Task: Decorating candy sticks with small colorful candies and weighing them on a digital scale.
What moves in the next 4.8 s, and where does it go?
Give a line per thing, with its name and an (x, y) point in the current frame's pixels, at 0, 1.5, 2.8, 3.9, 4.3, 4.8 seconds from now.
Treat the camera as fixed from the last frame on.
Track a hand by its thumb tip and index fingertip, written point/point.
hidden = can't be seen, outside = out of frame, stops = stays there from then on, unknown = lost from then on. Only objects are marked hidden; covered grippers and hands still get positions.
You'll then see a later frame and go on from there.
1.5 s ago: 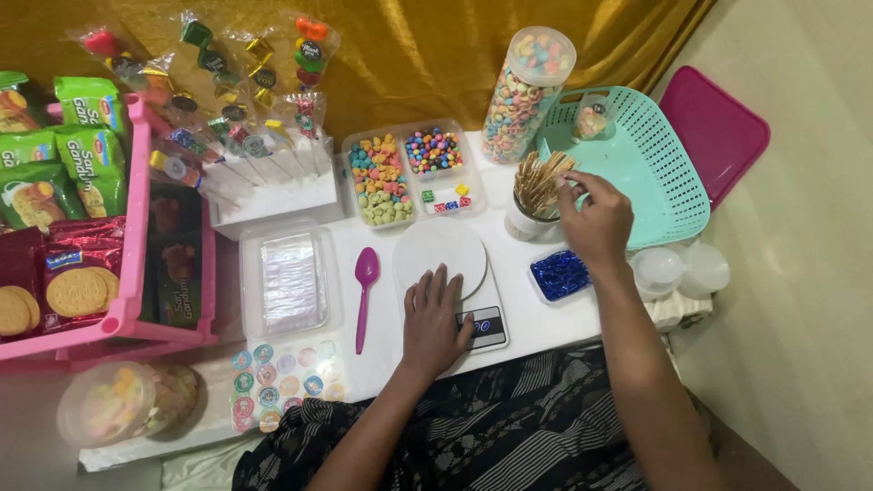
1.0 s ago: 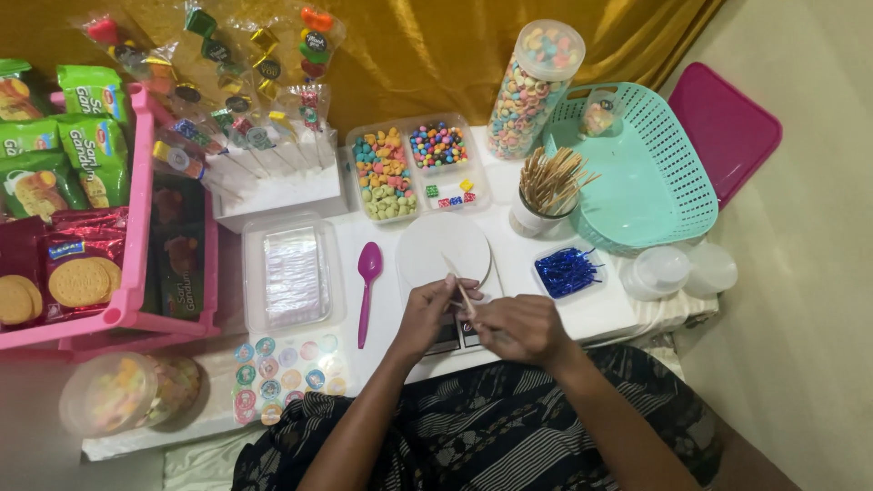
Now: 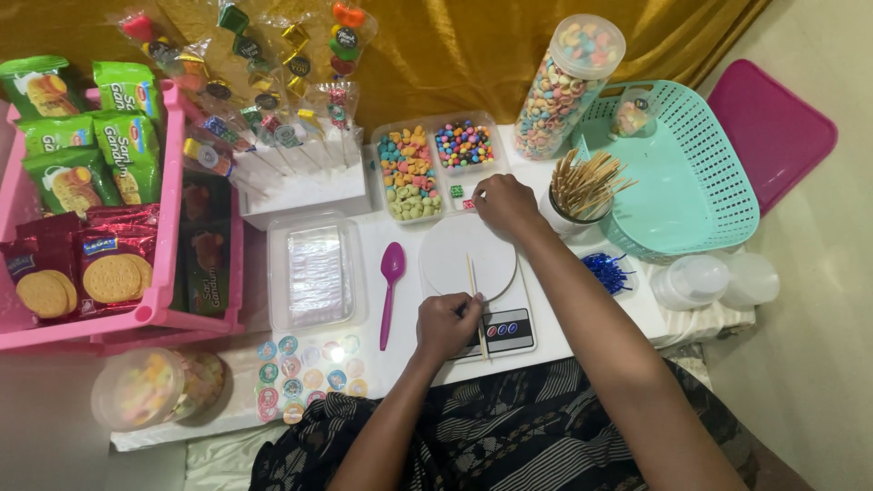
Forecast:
green dice candy: (456, 191) (467, 235) (462, 247) (459, 254) (457, 255) (456, 263)
left hand: (478, 298)/(471, 321) (475, 294)/(469, 318) (475, 293)/(468, 315) (472, 290)/(468, 312) (469, 287)/(467, 310) (466, 281)/(472, 294)
right hand: (482, 200)/(479, 197) (473, 239)/(470, 223) (467, 244)/(461, 237) (463, 248)/(458, 242) (460, 251)/(456, 240) (459, 257)/(454, 252)

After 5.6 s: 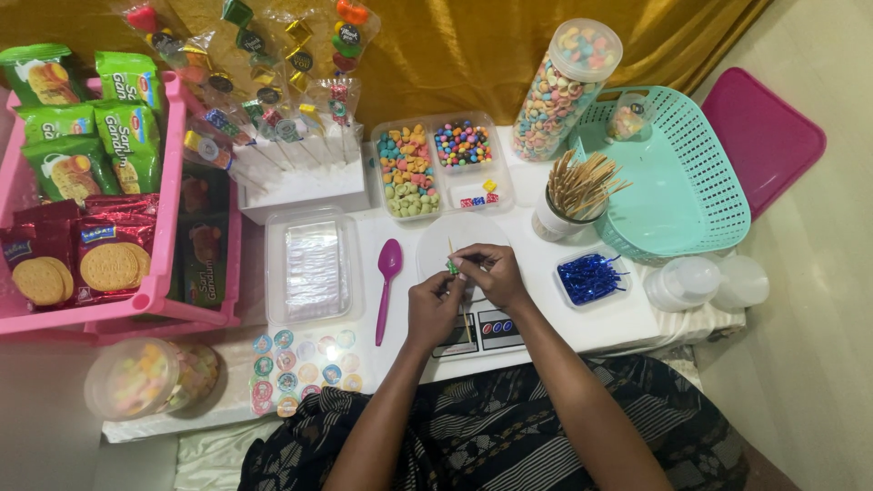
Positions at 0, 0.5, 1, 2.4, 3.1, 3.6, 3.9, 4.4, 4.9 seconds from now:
red dice candy: (467, 202) (467, 202) (467, 202) hidden (467, 230) (461, 235) stops
right hand: (456, 263)/(452, 260) (458, 258)/(453, 263) (473, 218)/(465, 220) (469, 200)/(462, 189) (472, 225)/(465, 220) (466, 235)/(461, 229) (460, 237)/(458, 229) stops

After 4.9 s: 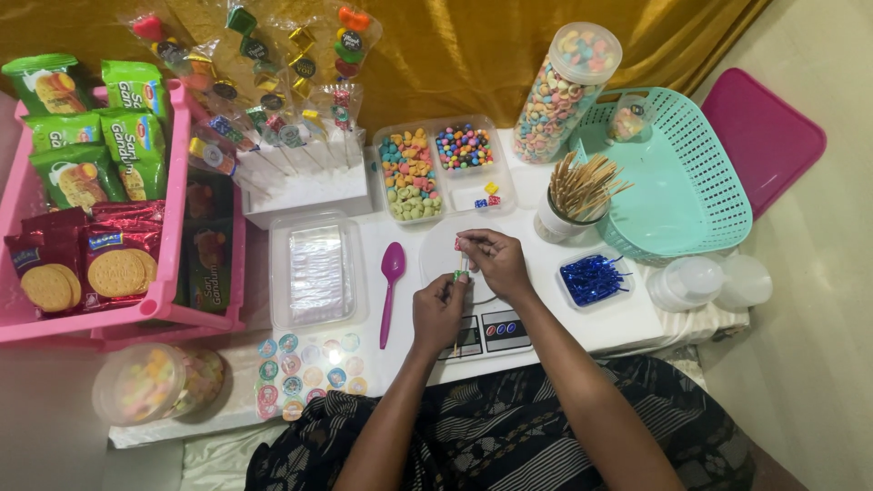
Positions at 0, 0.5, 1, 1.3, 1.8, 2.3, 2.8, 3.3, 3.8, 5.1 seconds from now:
red dice candy: (460, 244) (460, 244) (458, 250) (455, 258) (455, 263) (452, 264) (448, 266) stops
left hand: (463, 278)/(468, 286) (463, 278)/(468, 285) (461, 278)/(467, 284) (456, 275)/(463, 283) (457, 275)/(464, 283) (451, 268)/(461, 275) (446, 268)/(458, 273) (445, 267)/(455, 270) (446, 269)/(454, 273) (444, 264)/(455, 283)
right hand: (461, 244)/(460, 237) (461, 245)/(460, 237) (458, 250)/(458, 242) (452, 260)/(453, 251) (464, 259)/(454, 257) (464, 257)/(452, 262) (448, 293)/(443, 259) (446, 282)/(442, 250) (446, 286)/(441, 254) (473, 192)/(477, 188)

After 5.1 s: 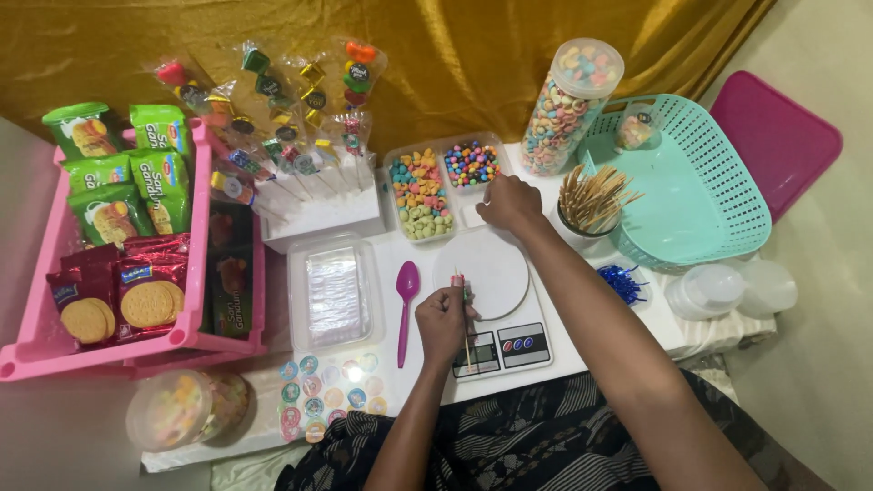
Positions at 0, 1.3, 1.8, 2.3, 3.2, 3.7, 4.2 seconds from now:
red dice candy: (457, 281) (470, 286) (472, 287) stops
blue dice candy: hidden (476, 253) (477, 257) (476, 262) (479, 265) (478, 271) (478, 274)
left hand: (458, 281)/(469, 300) (477, 287)/(482, 307) (476, 287)/(480, 307) (478, 291)/(480, 309) stops
right hand: (485, 209)/(488, 205) (472, 257)/(473, 246) (479, 262)/(471, 251) (482, 263)/(469, 253) (481, 256)/(471, 256) (478, 259)/(467, 262) (477, 263)/(467, 266)

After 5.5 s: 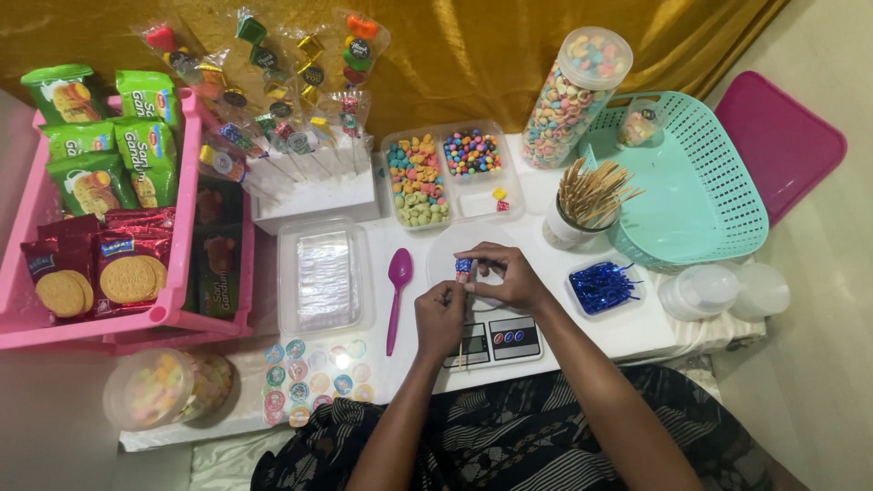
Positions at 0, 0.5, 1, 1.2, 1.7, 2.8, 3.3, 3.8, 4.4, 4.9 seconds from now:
wooden skewer: (461, 314) (461, 310) (463, 287) (463, 288) (460, 291) (499, 283) (500, 265) stops
green dice candy: hidden (461, 279) (466, 266) (467, 268) (464, 269) (486, 271) stops
red dice candy: (462, 277) (462, 270) (469, 254) (470, 256) (465, 257) (476, 262) (476, 272) stops
blue dice candy: (462, 266) (462, 257) (472, 242) (473, 243) (468, 245) (466, 255) (464, 275) stops
left hand: (463, 282)/(470, 298) (461, 276)/(474, 295) (464, 286)/(472, 297) (464, 288)/(471, 296) (463, 290)/(467, 293) (457, 287)/(455, 282) (467, 285)/(464, 271) (465, 285)/(464, 269) (473, 283)/(461, 263) (470, 283)/(469, 269)
right hand: (464, 288)/(458, 257) (462, 294)/(458, 250) (464, 278)/(468, 232) (464, 279)/(466, 233) (462, 282)/(465, 232) (476, 280)/(476, 255) (483, 280)/(481, 265) stops

